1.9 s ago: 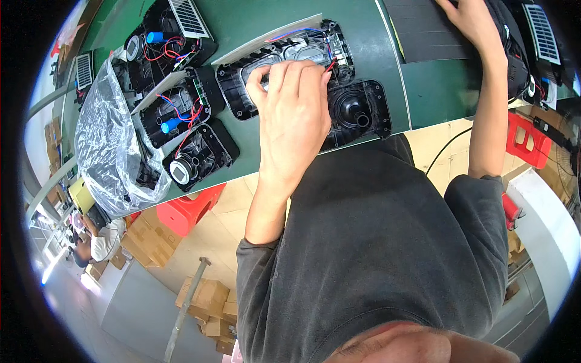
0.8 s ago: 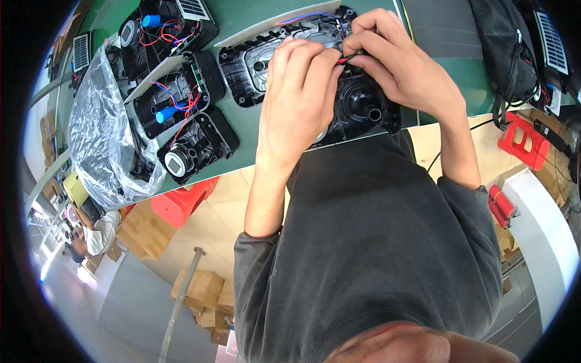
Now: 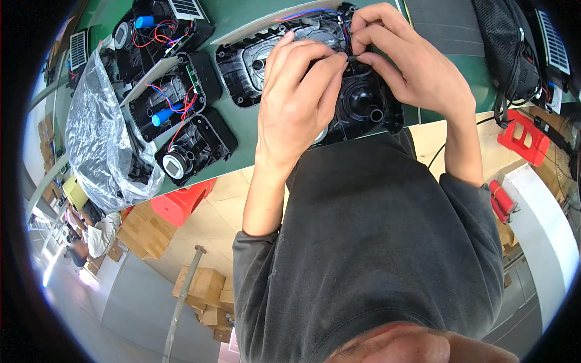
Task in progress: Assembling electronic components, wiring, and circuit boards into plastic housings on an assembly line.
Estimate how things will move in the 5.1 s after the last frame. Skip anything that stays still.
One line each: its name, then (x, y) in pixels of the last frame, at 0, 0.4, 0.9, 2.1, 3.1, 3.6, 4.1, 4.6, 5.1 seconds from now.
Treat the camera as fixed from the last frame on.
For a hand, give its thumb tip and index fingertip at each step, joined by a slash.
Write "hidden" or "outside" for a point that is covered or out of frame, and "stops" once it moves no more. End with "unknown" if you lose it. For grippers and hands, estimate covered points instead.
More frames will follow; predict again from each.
black wired two-part speaker housing: (345, 74) (345, 74) (345, 74) (345, 74) (333, 74) (338, 70) (329, 82) (307, 78) (313, 64)
black carrying strap: hidden hidden hidden (378, 79) (347, 13) (367, 3) (367, 10) (367, 0) outside
left hand: (338, 70)/(342, 60) (328, 66)/(334, 59) (134, 124)/(134, 124) (358, 108)/(376, 89) (330, 34)/(317, 32) (338, 37)/(343, 14) (335, 47)/(342, 10) (303, 156)/(271, 104) (339, 146)/(327, 121)
right hand: (364, 60)/(364, 52) (347, 47)/(344, 33) (394, 52)/(385, 38) (387, 89)/(377, 80) (377, 10)/(368, 2) (388, 10)/(381, 2) (393, 11)/(381, 4) (403, 10)/outside outside

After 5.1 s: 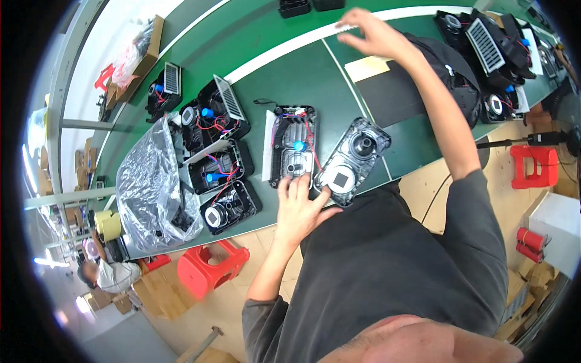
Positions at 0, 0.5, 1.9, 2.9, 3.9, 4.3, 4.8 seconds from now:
black wired two-part speaker housing: (313, 152) (260, 84) hidden hidden hidden hidden hidden
black wired two-part speaker housing: (309, 5) (312, 0) (307, 157) (308, 155) (309, 159) stops
left hand: (337, 211)/(325, 191) (300, 127)/(269, 112) (330, 214)/(300, 164) (314, 122)/(317, 107) (317, 118)/(312, 107) (319, 118)/(313, 109) (321, 124)/(316, 110)
right hand: (340, 38)/(337, 25) (304, 14)/outside (358, 123)/(351, 113) (341, 147)/(338, 139) (342, 142)/(331, 133) (337, 139)/(333, 131) (334, 122)/(332, 114)

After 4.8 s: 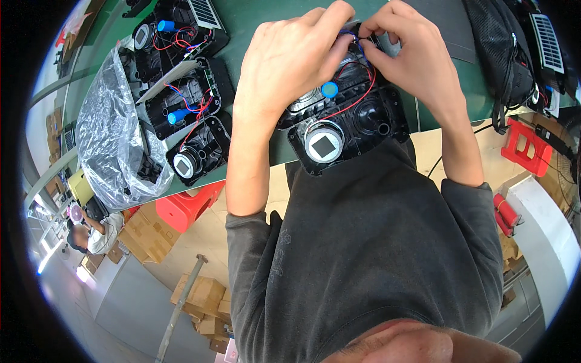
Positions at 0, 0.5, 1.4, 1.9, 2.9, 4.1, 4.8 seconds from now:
black wired two-part speaker housing: (338, 100) (346, 101) (353, 102) (350, 103) (351, 100) (332, 91) (335, 92)
black foam pad sheet with yellow backing: (448, 23) (448, 23) (448, 23) (448, 23) (448, 23) (431, 26) (421, 30)
left hand: (346, 41)/(343, 19) (364, 52)/(368, 34) (344, 58)/(350, 35) (341, 57)/(344, 32) (343, 60)/(346, 36) (345, 152)/(320, 85) (355, 85)/(347, 55)
right hand: (367, 42)/(368, 30) (369, 32)/(378, 26) (366, 35)/(356, 9) (379, 65)/(370, 51) (384, 75)/(378, 57) outside (428, 6)/outside

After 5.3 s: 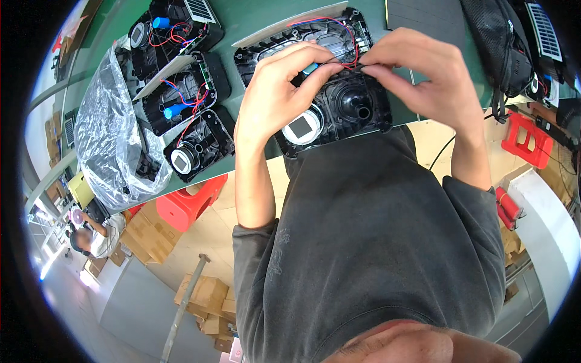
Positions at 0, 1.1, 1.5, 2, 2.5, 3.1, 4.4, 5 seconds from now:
black wired two-part speaker housing: (322, 82) (322, 82) (340, 76) (326, 77) (340, 62) stops
black carrying strap: hidden hidden hidden hidden hidden hidden (131, 151) (374, 34)
left hand: (335, 72)/(331, 58) (330, 65)/(328, 57) (365, 134)/(331, 39) (351, 135)/(327, 42) (342, 62)/(345, 53) (340, 65)/(345, 58) (140, 158)/(145, 160) (339, 74)/(334, 67)
right hand: (373, 69)/(369, 57) (349, 65)/(348, 51) (364, 55)/(364, 43) (348, 40)/(343, 26) (366, 64)/(364, 51) (365, 63)/(364, 55) (412, 33)/(408, 24) (388, 22)/(368, 13)

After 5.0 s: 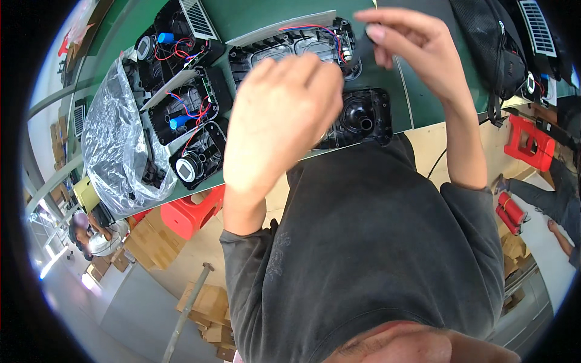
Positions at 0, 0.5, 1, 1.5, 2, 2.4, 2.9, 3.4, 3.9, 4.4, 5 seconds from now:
black wired two-part speaker housing: (343, 82) (343, 82) (343, 82) (343, 82) (343, 82) (343, 82) (331, 77) (334, 79) (335, 77) (332, 83) (310, 115)
black carrying strap: (361, 47) (335, 26) (340, 21) (340, 20) (339, 20) (344, 18) (352, 15) (361, 13) (359, 10) (358, 14) (342, 15)
left hand: (330, 87)/(324, 81) (306, 51)/(300, 43) (329, 46)/(330, 32) (325, 42)/(321, 37) (324, 45)/(320, 40) (327, 44)/(322, 38) (325, 41)/(326, 31) (338, 48)/(335, 22) (341, 57)/(346, 26) (345, 61)/(334, 24) (333, 135)/(303, 96)
right hand: (373, 35)/(356, 27) (354, 12)/(344, 4) (359, 19)/(346, 9) (363, 29)/(345, 10) (369, 29)/(360, 14) (362, 21)/(353, 13) (365, 18)/(359, 11) (387, 12)/(384, 8) (376, 9)/outside (386, 12)/(375, 3) (348, 1)/outside

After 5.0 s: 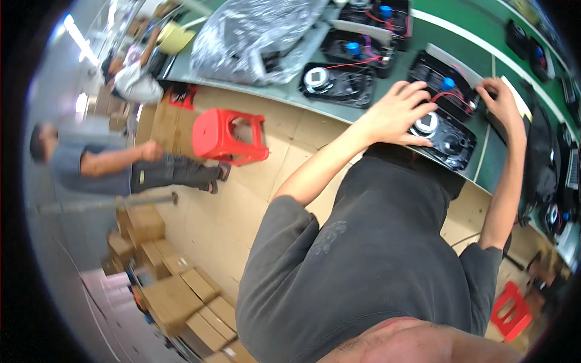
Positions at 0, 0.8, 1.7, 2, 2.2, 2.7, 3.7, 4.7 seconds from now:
black wired two-part speaker housing: (441, 109) (445, 100) (442, 105) (445, 101) (445, 94) (459, 54) outside hidden
black wired two-part speaker housing: (529, 50) (529, 50) (529, 50) (529, 50) (529, 50) (529, 50) (544, 67) (421, 115)
black foam pad sheet with yellow backing: (510, 111) (510, 111) (510, 111) (510, 111) (510, 111) (510, 111) (510, 111) (506, 98)
black carrying strap: (482, 81) (476, 67) (456, 56) (454, 46) (456, 40) (453, 10) outside hidden
left hand: (428, 146)/(433, 107) (421, 150)/(426, 113) (418, 154)/(419, 124) (421, 148)/(422, 119) (421, 145)/(417, 119) (447, 106)/(440, 83) (495, 48)/(485, 23) (415, 146)/(434, 81)
right hand: (479, 87)/(482, 85) (448, 234)/(442, 226) unknown

